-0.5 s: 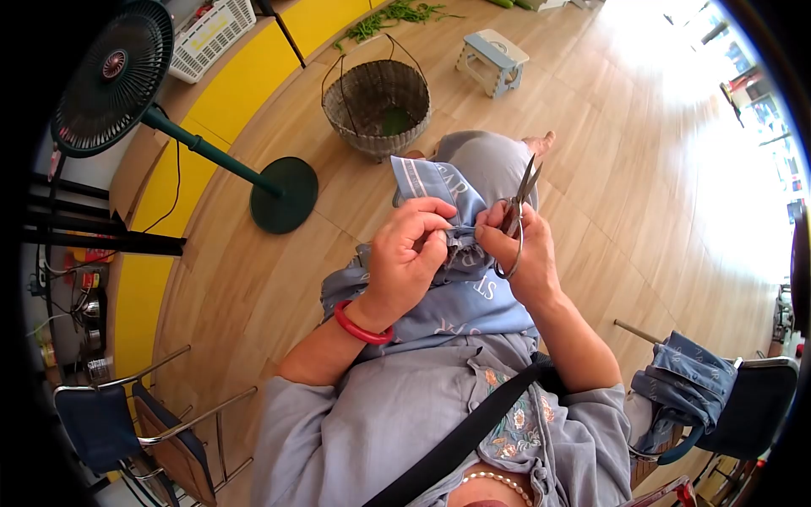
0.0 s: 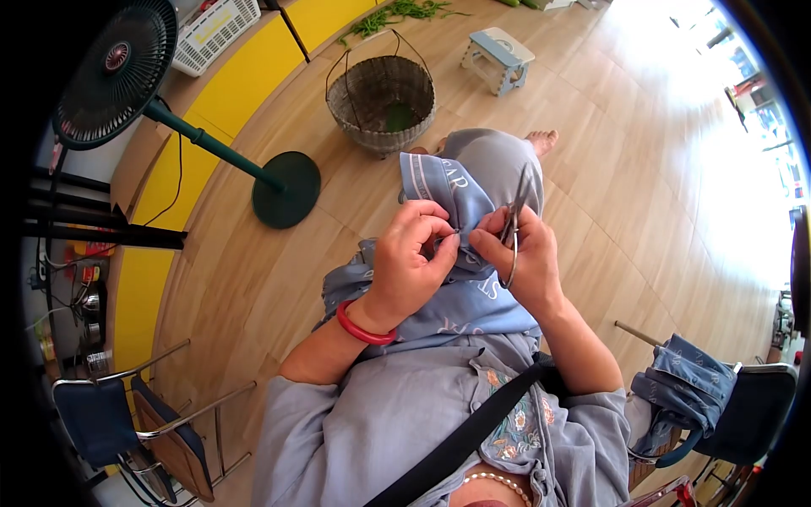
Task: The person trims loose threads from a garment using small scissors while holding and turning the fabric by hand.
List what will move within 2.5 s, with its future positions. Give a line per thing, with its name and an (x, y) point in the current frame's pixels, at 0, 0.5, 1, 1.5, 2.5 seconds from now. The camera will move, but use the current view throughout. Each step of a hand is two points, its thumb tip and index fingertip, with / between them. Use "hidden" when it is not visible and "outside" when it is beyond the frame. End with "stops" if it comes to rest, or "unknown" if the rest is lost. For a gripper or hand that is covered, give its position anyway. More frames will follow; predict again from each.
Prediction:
small metal scissors: (514, 212) (510, 206) (504, 206) (497, 210) (489, 278)
right hand: (476, 235)/(489, 235) (470, 235)/(483, 232) (466, 240)/(480, 230) (462, 243)/(475, 236) (495, 279)/(491, 328)

